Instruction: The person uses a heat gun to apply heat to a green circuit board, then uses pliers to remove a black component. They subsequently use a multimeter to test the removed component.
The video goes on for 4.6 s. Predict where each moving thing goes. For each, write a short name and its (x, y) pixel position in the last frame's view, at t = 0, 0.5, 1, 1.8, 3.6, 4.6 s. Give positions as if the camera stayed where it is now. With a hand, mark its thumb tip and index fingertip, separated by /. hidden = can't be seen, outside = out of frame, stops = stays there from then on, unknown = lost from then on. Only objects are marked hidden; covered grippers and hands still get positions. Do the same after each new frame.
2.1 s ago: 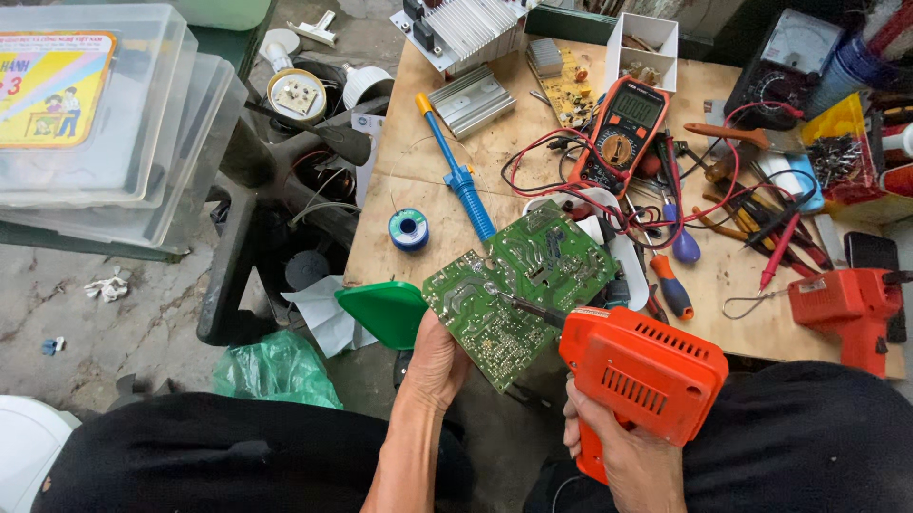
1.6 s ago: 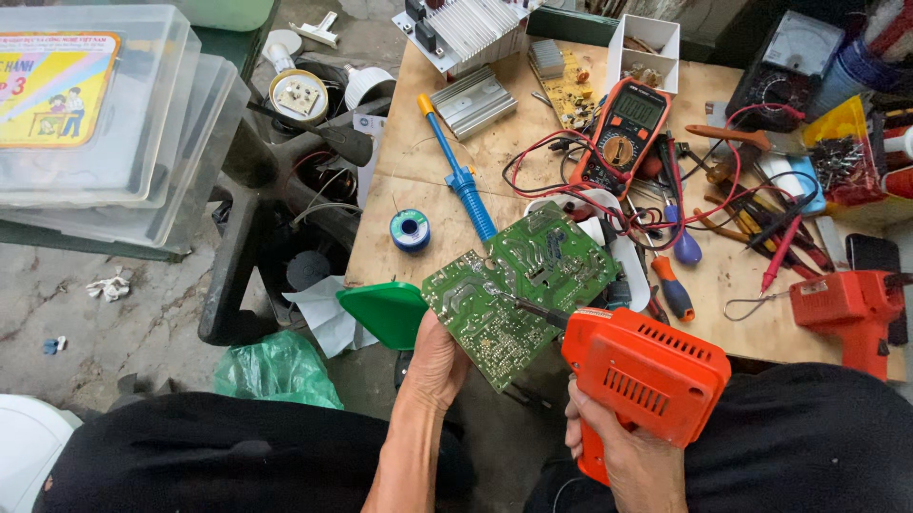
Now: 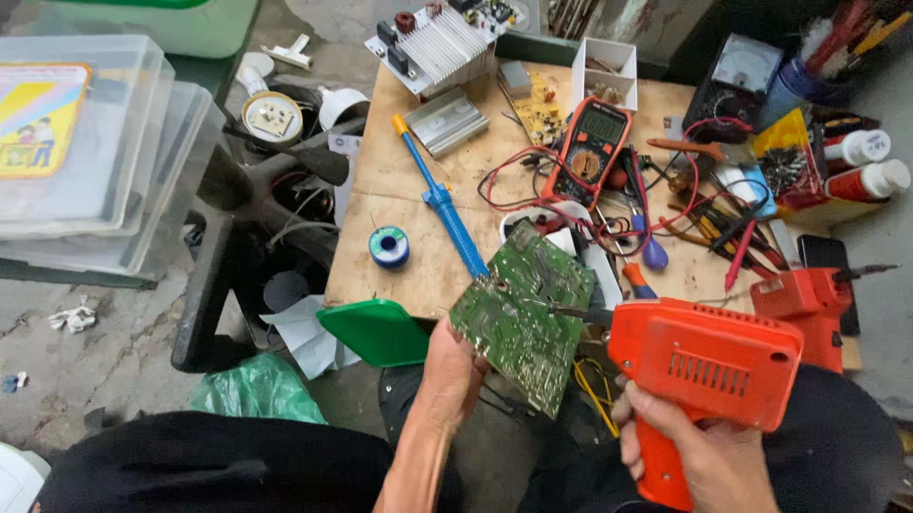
orange soldering gun: (702, 365) (681, 388) (676, 389) (674, 386) (643, 412) (615, 434)
left hand: (493, 321)/(496, 318) (491, 330)/(492, 300) (483, 305)/(492, 288) (498, 310)/(496, 286) (521, 336)/(508, 306) (528, 337)/(514, 309)
right hand: (634, 398)/(624, 407) (615, 410)/(610, 438) (609, 411)/(600, 441) (606, 406)/(599, 438) (681, 433)/(658, 418) (633, 462)/(614, 435)

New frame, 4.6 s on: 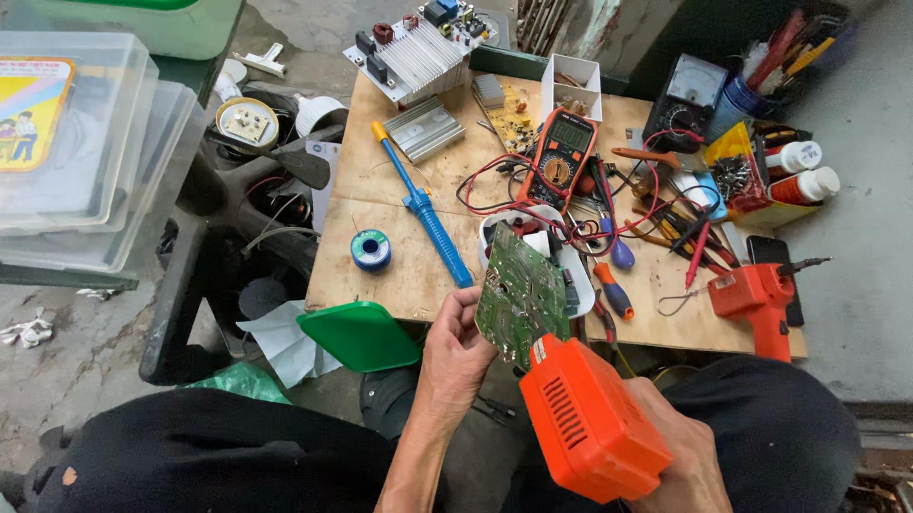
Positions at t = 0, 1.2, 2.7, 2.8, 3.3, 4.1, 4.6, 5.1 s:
orange soldering gun: (593, 418) (656, 343) (663, 348) (663, 349) (662, 355) (664, 355) (667, 358) (662, 363)
left hand: (510, 328)/(496, 303) (467, 299)/(474, 281) (475, 305)/(474, 289) (475, 307)/(475, 288) (481, 302)/(475, 286) stops
right hand: (611, 443)/(592, 418) (597, 371)/(583, 365) (598, 373)/(596, 383) (597, 376)/(596, 382) (599, 382)/(595, 388) (600, 381)/(592, 377) (607, 385)/(598, 376) (599, 389)/(591, 394)

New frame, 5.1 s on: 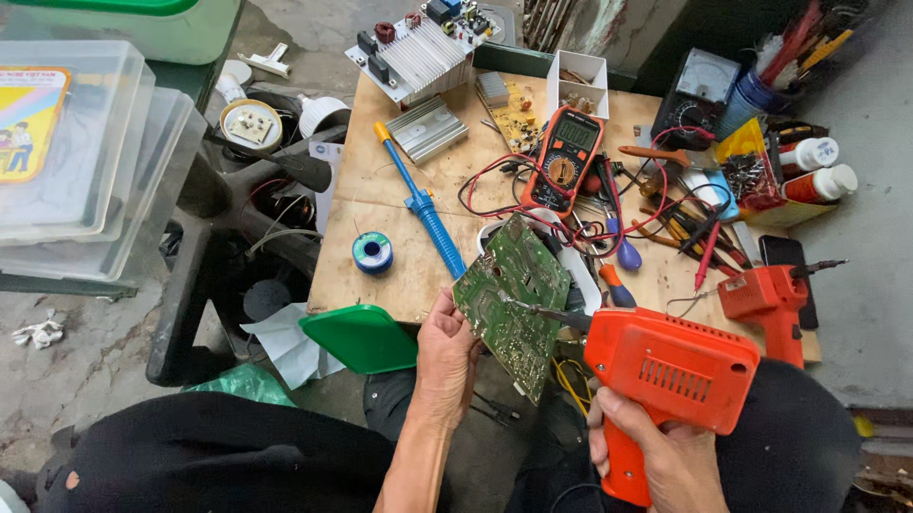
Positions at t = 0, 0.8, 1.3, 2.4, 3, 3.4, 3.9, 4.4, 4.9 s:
green circuit board: (514, 304) (486, 301) stops
orange soldering gun: (669, 372) (600, 389) (580, 389) (579, 391) (583, 387) (583, 387) (580, 381) (583, 376) (578, 362)
left hand: (486, 313)/(478, 287) (453, 316)/(457, 295) (438, 313)/(448, 293) (442, 311)/(448, 290) (444, 311)/(447, 285) (443, 314)/(444, 291) (444, 317)/(446, 295) (449, 317)/(450, 297) (440, 315)/(442, 291)
right hand: (604, 397)/(596, 402) (542, 411)/(555, 443) (528, 416)/(533, 411) (519, 399)/(534, 374) (533, 414)/(540, 420) (529, 408)/(538, 412) (530, 408)/(538, 398) (529, 397)/(537, 397) (527, 388)/(538, 379)

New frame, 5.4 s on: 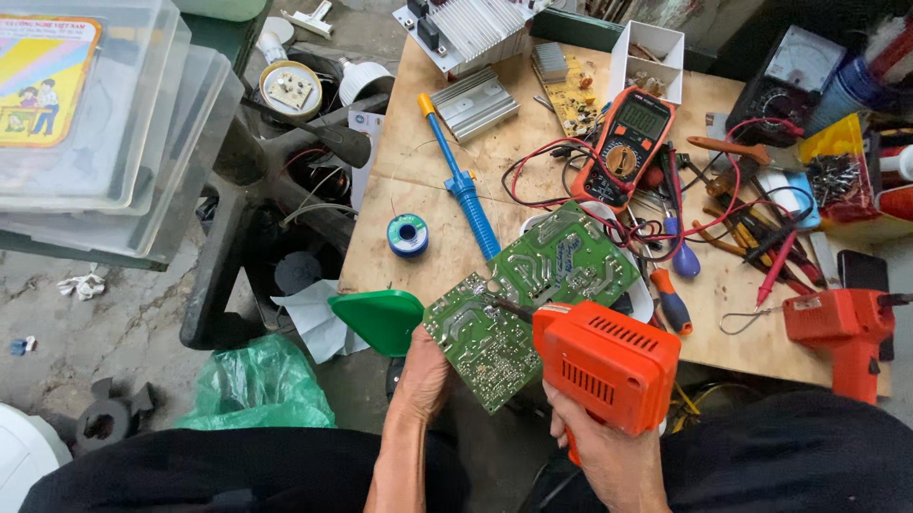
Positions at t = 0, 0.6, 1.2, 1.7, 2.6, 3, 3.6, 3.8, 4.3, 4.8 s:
green circuit board: (529, 302) (530, 302) (529, 301) (532, 290) (564, 265) stops
orange soldering gun: (606, 365) (605, 369) (605, 365) (830, 376) (774, 286) (746, 278) stops
black box-shaped component: hidden hidden hidden hidden (568, 339) (589, 329) (586, 333) (568, 328) (577, 310) (610, 208)
red and black pliers: (657, 320) (657, 320) (657, 320) (657, 320) (657, 320) (657, 320) (665, 318) (655, 308) (805, 350) (681, 288)
left hand: (475, 328)/(482, 315) (481, 323)/(486, 307) (460, 322)/(452, 303) (447, 300)/(439, 294) (576, 363)/(546, 321) (567, 339)/(592, 321) (583, 354)/(567, 309) (571, 356)/(546, 306) (593, 346)/(572, 295) (597, 202)/(603, 175)
right hand: (552, 393)/(553, 413) (551, 395)/(550, 408) (550, 388)/(557, 417) (881, 373)/(845, 385) (765, 326)/(814, 323) (738, 315)/(779, 308) (656, 355)/(665, 330) (621, 348)/(664, 309) (834, 360)/(784, 340) (672, 336)/(617, 328)

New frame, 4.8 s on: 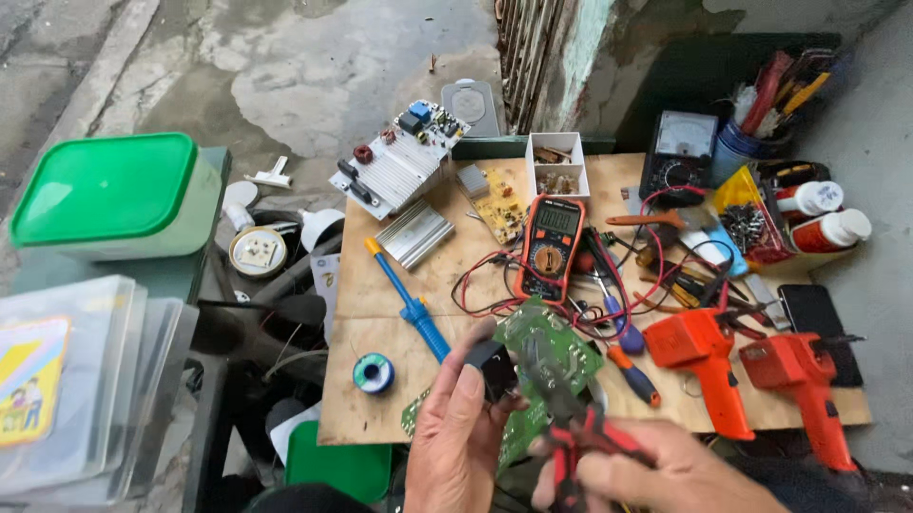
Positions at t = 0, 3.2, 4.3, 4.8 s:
black box-shaped component: (494, 370) (561, 406) (515, 374) (524, 381)
red and black pliers: (573, 425) (597, 480) (563, 465) (578, 468)
left hand: (474, 378)/(490, 332) (547, 422)/(582, 380) (498, 387)/(520, 357) (505, 400)/(516, 358)
right hand: (576, 472)/(538, 464) outside outside (576, 512)/outside

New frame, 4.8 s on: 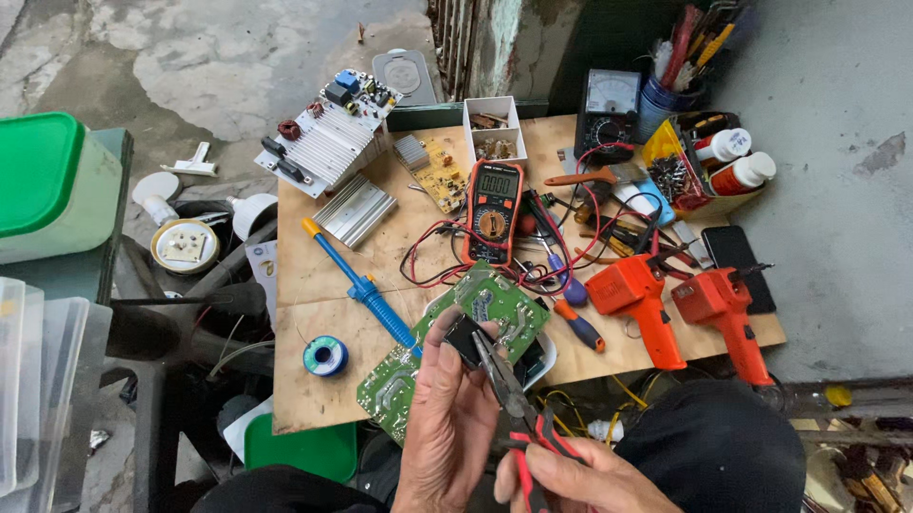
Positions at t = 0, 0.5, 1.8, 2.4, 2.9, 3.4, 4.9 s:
black box-shaped component: (468, 341) (479, 347) (485, 385) (494, 375) (497, 376) (449, 349) (366, 229)
red and black pliers: (525, 415) (542, 426) (554, 432) (561, 452) (536, 452) (562, 454) hidden
red and black multimeter probes: (541, 215) (541, 215) (541, 215) (541, 215) (541, 215) (541, 215) (551, 182)
left hand: (450, 360)/(460, 320) (457, 354)/(478, 326) (475, 353)/(515, 372) (482, 355)/(489, 369) (485, 352)/(510, 366) (425, 342)/(446, 337) (357, 223)/(360, 211)
right hand: (527, 457)/(509, 487) (555, 474)/(524, 467) (556, 465)/(542, 470) (564, 494)/(548, 486) (545, 487)/(531, 504) (578, 449)/(546, 457) (560, 206)/(554, 204)

